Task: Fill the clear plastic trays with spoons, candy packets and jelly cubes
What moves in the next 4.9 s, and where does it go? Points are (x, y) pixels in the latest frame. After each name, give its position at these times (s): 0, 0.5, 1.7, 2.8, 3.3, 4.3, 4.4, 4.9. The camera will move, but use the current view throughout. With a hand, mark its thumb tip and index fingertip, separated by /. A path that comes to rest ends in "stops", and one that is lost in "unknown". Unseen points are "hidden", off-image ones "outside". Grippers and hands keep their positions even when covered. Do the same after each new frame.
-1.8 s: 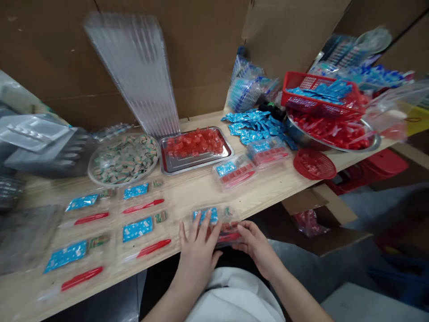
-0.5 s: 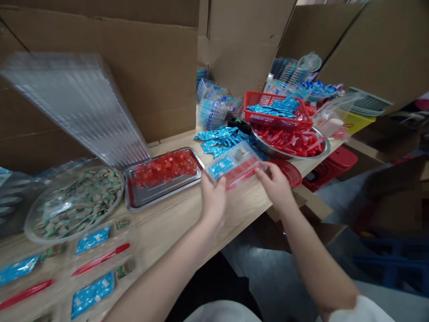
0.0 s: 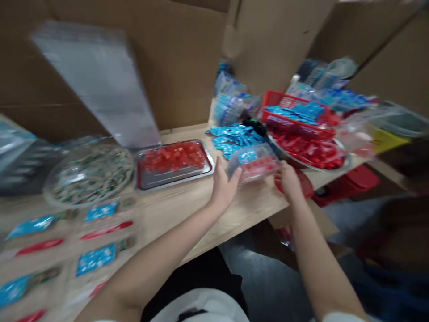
clear tray with spoon and candy packets: (107, 219) (108, 216) (129, 214) stops
clear tray with spoon and candy packets: (104, 267) (115, 263) (144, 256) stops
handful of red jelly cubes: hidden hidden hidden hidden hidden (174, 168) (178, 166) (156, 174)
left hand: (238, 174)/(221, 159) (117, 264)/(113, 233) (47, 143)/(49, 144) (153, 182)/(156, 185) (148, 187)/(154, 186) (136, 229)/(142, 221) (135, 225)/(141, 218) (160, 177)/(161, 170)

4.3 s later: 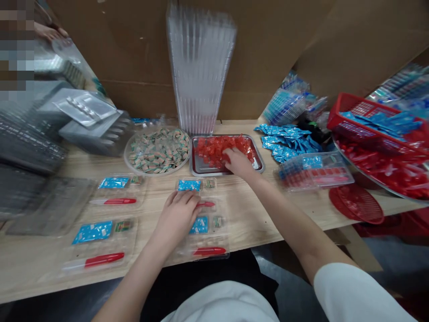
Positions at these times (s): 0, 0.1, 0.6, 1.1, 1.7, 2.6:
handful of red jelly cubes: (227, 158) (232, 158) (220, 161) (224, 167) (224, 172) (226, 169)
left hand: (199, 209)/(202, 203) (199, 205)/(203, 200) (222, 165)/(223, 158) (220, 171)/(224, 164) (221, 174)/(223, 171) (208, 157)/(211, 157)
right hand: (229, 161)/(224, 155) (230, 156)/(227, 150) (225, 164)/(225, 157) (228, 166)/(227, 168) (228, 173)/(223, 177) (236, 174)/(228, 175)

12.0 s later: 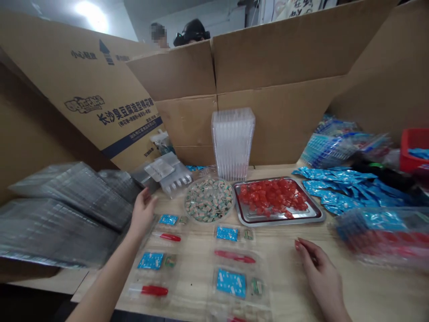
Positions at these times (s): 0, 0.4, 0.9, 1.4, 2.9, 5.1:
handful of red jelly cubes: (298, 243) (305, 249) (301, 249) (303, 258) hidden hidden
grey stack of plastic inserts: (143, 178) (143, 178) (148, 182) (154, 187) (140, 174) (144, 167)
left hand: (156, 197)/(150, 188) (184, 262)/(187, 248) unknown
right hand: (300, 246)/(298, 241) (307, 252)/(305, 244) (300, 250)/(302, 246) (303, 257)/(302, 250) unknown

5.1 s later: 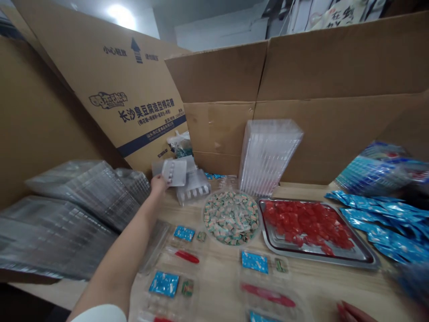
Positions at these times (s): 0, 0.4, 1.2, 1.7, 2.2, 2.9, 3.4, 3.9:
handful of red jelly cubes: hidden (343, 314) (254, 229) (203, 191) (196, 203) (199, 195) (190, 184) hidden
clear compartment insert: (174, 172) (185, 189) (194, 195) (184, 203) (177, 208) (184, 212) (185, 197) (167, 184)
stack of clear compartment inserts: (192, 186) (192, 186) (192, 186) (192, 186) (192, 186) (192, 186) (174, 185) (165, 197)
left hand: (169, 170)/(167, 169) (174, 188)/(180, 179) (185, 195)/(186, 187) (172, 177)/(179, 179) (177, 179)/(180, 183) (182, 182)/(184, 184) (166, 190)/(169, 187) (165, 196)/(171, 192)

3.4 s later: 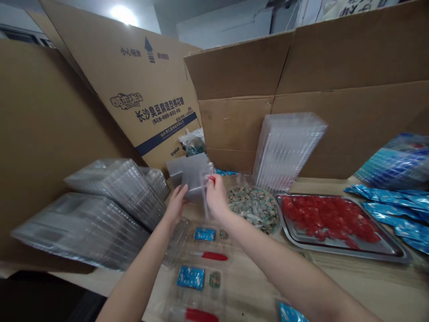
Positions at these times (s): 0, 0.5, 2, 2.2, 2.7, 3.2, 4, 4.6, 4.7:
clear tray with spoon and candy packets: (295, 313) (295, 313) (295, 313) (295, 313) (295, 313) (295, 313) (295, 313) outside outside
handful of red jelly cubes: (212, 180) hidden (388, 289) (416, 308) outside outside (363, 320) (321, 298) (322, 301)
clear compartment insert: (208, 192) (188, 180) (188, 181) (188, 181) (181, 188) stops
stack of clear compartment inserts: (194, 182) (184, 193) (192, 193) (193, 193) (187, 197) stops
left hand: (187, 186)/(188, 183) (185, 192)/(189, 189) (197, 199)/(195, 184) (193, 199)/(192, 185) (252, 218)/(252, 208) (235, 187)/(234, 183) outside outside outside
right hand: (209, 180)/(204, 177) (183, 184)/(180, 184) (394, 296)/(369, 275) outside/(402, 297) outside/(412, 312) outside/(413, 314) outside/(357, 311) (335, 312)/(318, 303) (334, 314)/(320, 307)

